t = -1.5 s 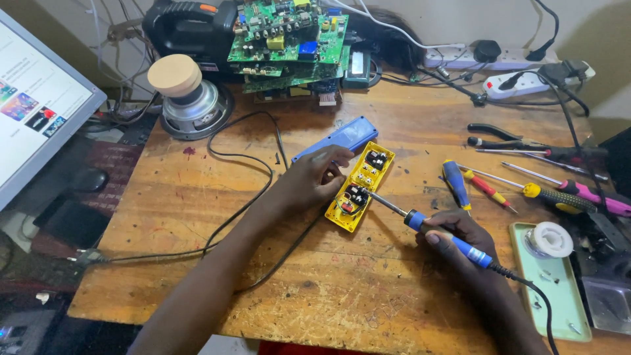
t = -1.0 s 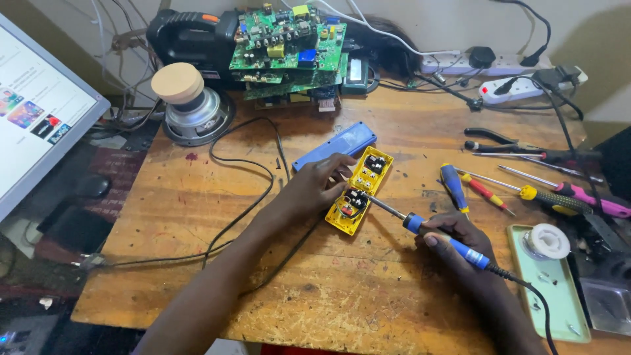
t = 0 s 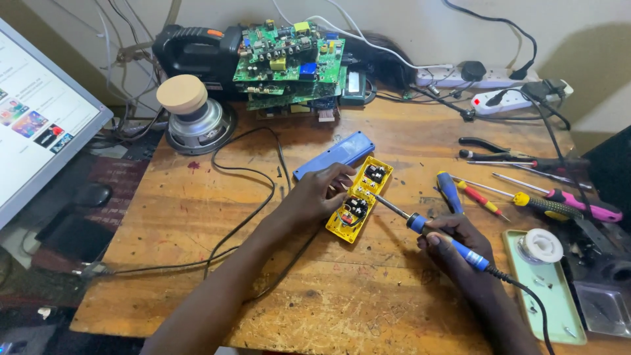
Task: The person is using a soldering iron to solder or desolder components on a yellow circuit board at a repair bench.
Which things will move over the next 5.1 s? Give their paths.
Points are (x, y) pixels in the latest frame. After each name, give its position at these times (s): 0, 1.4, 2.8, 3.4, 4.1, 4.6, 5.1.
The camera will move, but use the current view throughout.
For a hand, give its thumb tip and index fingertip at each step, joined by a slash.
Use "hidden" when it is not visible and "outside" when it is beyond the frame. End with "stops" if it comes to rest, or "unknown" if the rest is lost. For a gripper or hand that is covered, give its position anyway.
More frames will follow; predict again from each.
blue soldering iron: (433, 233) (432, 233) (440, 221) (429, 230) (442, 221) (444, 223) (447, 222)
left hand: (347, 197)/(354, 175) (358, 178)/(356, 178) (355, 179)/(357, 176) (358, 178)/(359, 174) (369, 175)/(370, 174) stops
right hand: (430, 237)/(429, 234) (430, 238)/(431, 230) (447, 215)/(439, 209) (432, 223)/(429, 217) (447, 221)/(439, 215) (448, 221)/(443, 216) (451, 220)/(446, 215)

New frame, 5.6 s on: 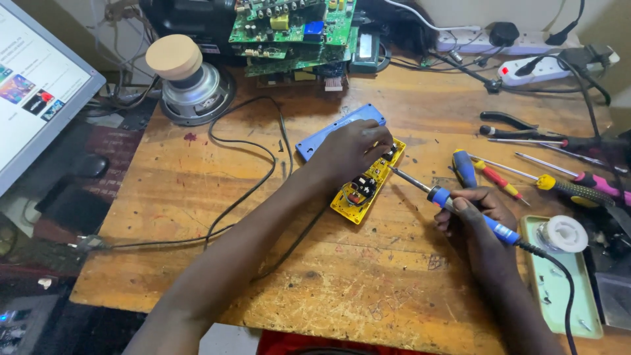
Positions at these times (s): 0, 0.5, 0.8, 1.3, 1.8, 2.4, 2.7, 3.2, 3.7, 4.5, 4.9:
blue soldering iron: (456, 206) (452, 207) (452, 206) (452, 206) (451, 206) (459, 215) (458, 223) (459, 229) (461, 226) (466, 216) (465, 218)
left hand: (389, 145)/(388, 146) (387, 144)/(389, 145) (387, 143)/(388, 145) (387, 145)/(388, 146) (388, 147)/(391, 148) (384, 151)/(392, 143) (357, 171)/(362, 146) (367, 216)/(362, 160) (367, 217)/(364, 160) (364, 214)/(374, 183) (368, 210)/(366, 171)
right hand: (458, 203)/(453, 199) (453, 205)/(450, 201) (451, 205)/(449, 201) (451, 205)/(450, 199) (451, 206)/(449, 201) (462, 215)/(460, 210) (461, 223)/(459, 218) (462, 229)/(460, 223) (468, 225)/(462, 221) (473, 213)/(471, 211) (470, 217)/(470, 214)

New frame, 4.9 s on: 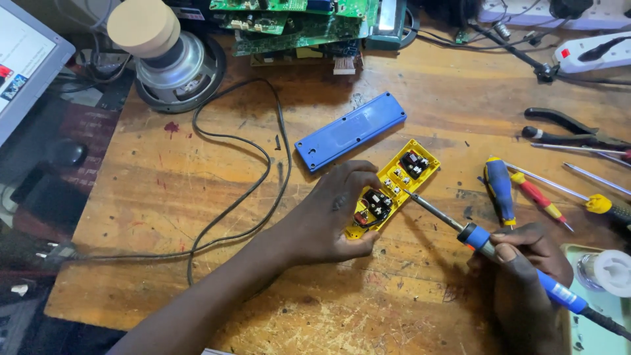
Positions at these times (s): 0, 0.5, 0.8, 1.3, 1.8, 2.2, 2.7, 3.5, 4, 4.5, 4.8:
blue soldering iron: (493, 249) (491, 245) (492, 243) (484, 246) (487, 246) (485, 244) (497, 239) (506, 240) (507, 244) stops
left hand: (377, 237)/(378, 190) (416, 164)/(423, 157) (419, 158)/(422, 160) (420, 160)/(424, 159) (424, 163)/(428, 163) (425, 165)/(427, 165) (428, 167)/(432, 166) (428, 167)/(433, 167) (430, 163)/(439, 165) stops
right hand: (501, 251)/(499, 243) (496, 246)/(495, 238) (498, 245)/(496, 235) (483, 248)/(486, 244) (491, 250)/(492, 243) (488, 245)/(488, 243) (504, 238)/(498, 234) (517, 240)/(516, 239) (517, 239)/(508, 235) (519, 240)/(515, 236) (521, 242)/(516, 237)

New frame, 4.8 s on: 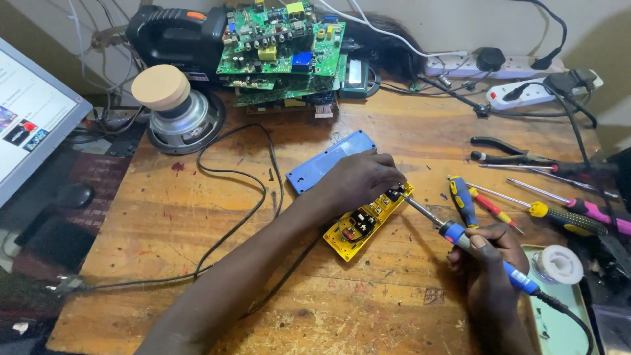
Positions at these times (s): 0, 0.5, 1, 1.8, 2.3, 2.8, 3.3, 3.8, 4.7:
blue soldering iron: (469, 244) (477, 242) (477, 242) (462, 239) (472, 214) (469, 189) (470, 187) (460, 194) (471, 160)
right hand: (476, 240)/(473, 238) (486, 238)/(481, 234) (485, 237)/(479, 234) (468, 233)/(463, 232) (465, 210)/(460, 211) (452, 179)/(458, 187) (458, 176)/(459, 182) (442, 197)/(444, 201) (472, 141)/(458, 155)

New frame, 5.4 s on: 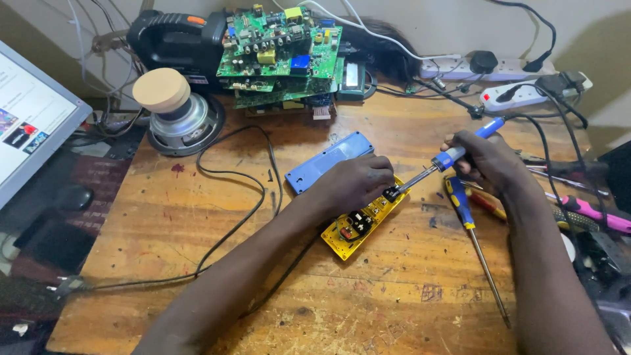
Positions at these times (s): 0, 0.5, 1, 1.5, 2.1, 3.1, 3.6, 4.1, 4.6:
blue soldering iron: (456, 153) (454, 151) (462, 149) (455, 153) (458, 155) (459, 156) (476, 151) (479, 150) (467, 155)
right hand: (449, 137)/(450, 155) (448, 132)/(444, 150) (461, 131)/(455, 149) (452, 134)/(448, 152) (455, 134)/(450, 159) (458, 133)/(459, 163) (474, 130)/(468, 152) (477, 129)/(469, 148) (462, 134)/(459, 158)

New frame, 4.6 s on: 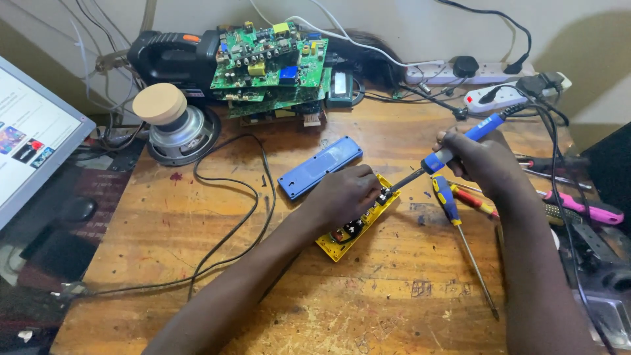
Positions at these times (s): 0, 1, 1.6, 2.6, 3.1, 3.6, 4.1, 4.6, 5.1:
blue soldering iron: (447, 154) (447, 153) (444, 156) (450, 154) (452, 153) (448, 159) (468, 159) (487, 181) (610, 282)
yellow casing with electrical components: (358, 218) (358, 218) (359, 219) (360, 220) (361, 221) (361, 220) (363, 219) (363, 220) (385, 233)
left hand: (379, 191)/(374, 193) (378, 193)/(376, 195) (378, 198)/(377, 197) (384, 212)/(382, 203) (384, 212)/(381, 204) (383, 214)/(379, 202) (384, 211)/(379, 209) (372, 237)/(366, 190) (377, 258)/(383, 208)
right hand: (441, 134)/(440, 157) (442, 133)/(438, 155) (437, 138)/(438, 154) (444, 135)/(446, 157) (445, 133)/(444, 154) (441, 142)/(441, 161) (469, 141)/(459, 158) (490, 161)/(479, 171) (616, 275)/(616, 272)

